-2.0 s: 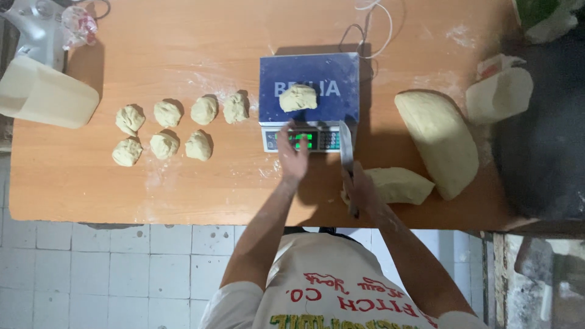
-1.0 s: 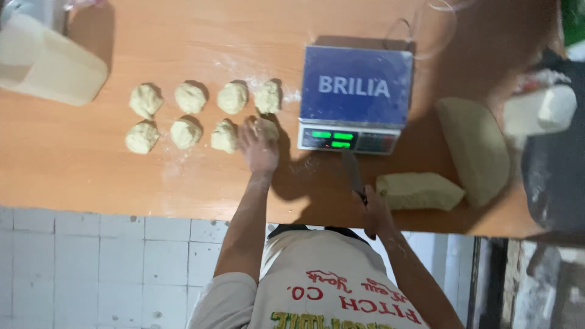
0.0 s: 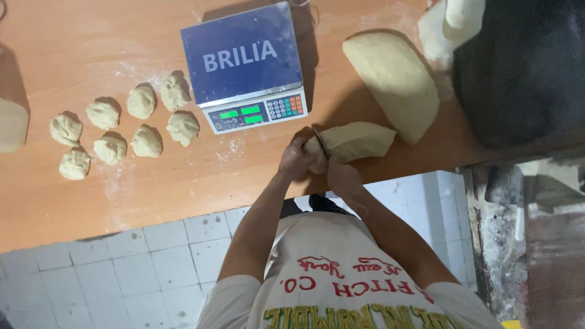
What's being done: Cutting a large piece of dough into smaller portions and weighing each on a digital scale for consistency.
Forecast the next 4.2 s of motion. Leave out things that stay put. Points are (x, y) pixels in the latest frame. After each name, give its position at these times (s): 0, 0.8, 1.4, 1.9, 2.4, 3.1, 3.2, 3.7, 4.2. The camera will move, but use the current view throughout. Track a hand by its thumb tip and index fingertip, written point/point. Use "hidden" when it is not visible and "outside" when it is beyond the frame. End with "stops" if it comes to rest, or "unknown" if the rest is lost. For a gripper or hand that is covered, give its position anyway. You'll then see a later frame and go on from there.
kitchen knife: (324, 151) (338, 190) (317, 184) (316, 175) (308, 200) (289, 205) (289, 206) (310, 189) (289, 140)
oblong dough portion: (314, 154) (294, 161) (245, 120) (233, 81) stops
left hand: (320, 159)/(309, 140) (292, 166)/(284, 146) (236, 118)/(237, 113) (276, 154)/(273, 148) (271, 176)/(270, 169) (268, 179)/(261, 167) (258, 171)/(257, 168) (261, 146)/(259, 141) (231, 99)/(218, 98)
right hand: (337, 177)/(337, 169) (343, 206)/(351, 208) (317, 197)/(327, 197) (316, 183)/(326, 189) (317, 206)/(325, 208) (283, 212)/(296, 213) (285, 214)/(296, 212) (307, 196)/(316, 201) (288, 150)/(303, 152)

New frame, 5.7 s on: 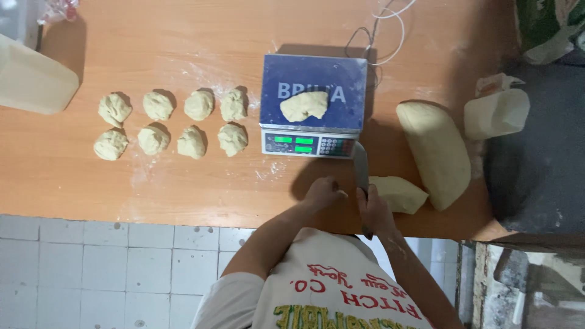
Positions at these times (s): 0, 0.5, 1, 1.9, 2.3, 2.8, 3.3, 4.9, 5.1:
kitchen knife: (363, 183) (371, 185) (341, 146) (291, 127) (334, 149) (369, 172) (336, 143) (279, 188) (289, 190)
oblong dough portion: (304, 105) (304, 105) (304, 105) (293, 100) (299, 105) (299, 105) (297, 103) (104, 162) (100, 163)
left hand: (342, 194)/(336, 182) (358, 209)/(358, 198) (280, 123)/(276, 122) (265, 123)/(266, 117) (296, 162)/(298, 153) (368, 195)/(369, 186) (283, 117)/(269, 106) (118, 162)/(100, 161) (126, 165)/(116, 162)
right hand: (357, 189)/(365, 193) (369, 203)/(369, 192) (336, 155)/(341, 160) (313, 145)/(304, 135) (328, 158)/(340, 166) (366, 181)/(373, 186) (334, 148)/(337, 150) (276, 198)/(285, 194) (286, 200)/(297, 198)

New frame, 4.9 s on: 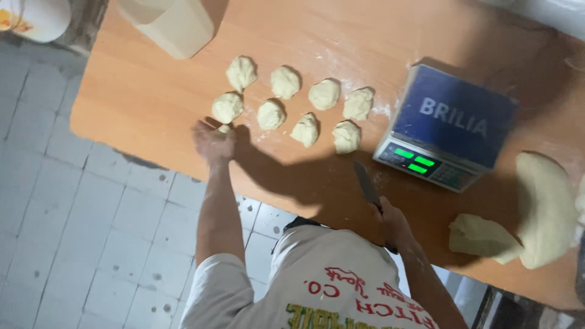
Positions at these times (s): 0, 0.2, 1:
kitchen knife: (373, 197) (385, 203) (493, 236)
oblong dough portion: (221, 133) (233, 136) (288, 164)
left hand: (221, 132)/(200, 127) (236, 139)/(224, 133) (479, 232)/(486, 207)
right hand: (369, 207)/(376, 205) (383, 213)/(389, 211) (491, 262)/(494, 260)

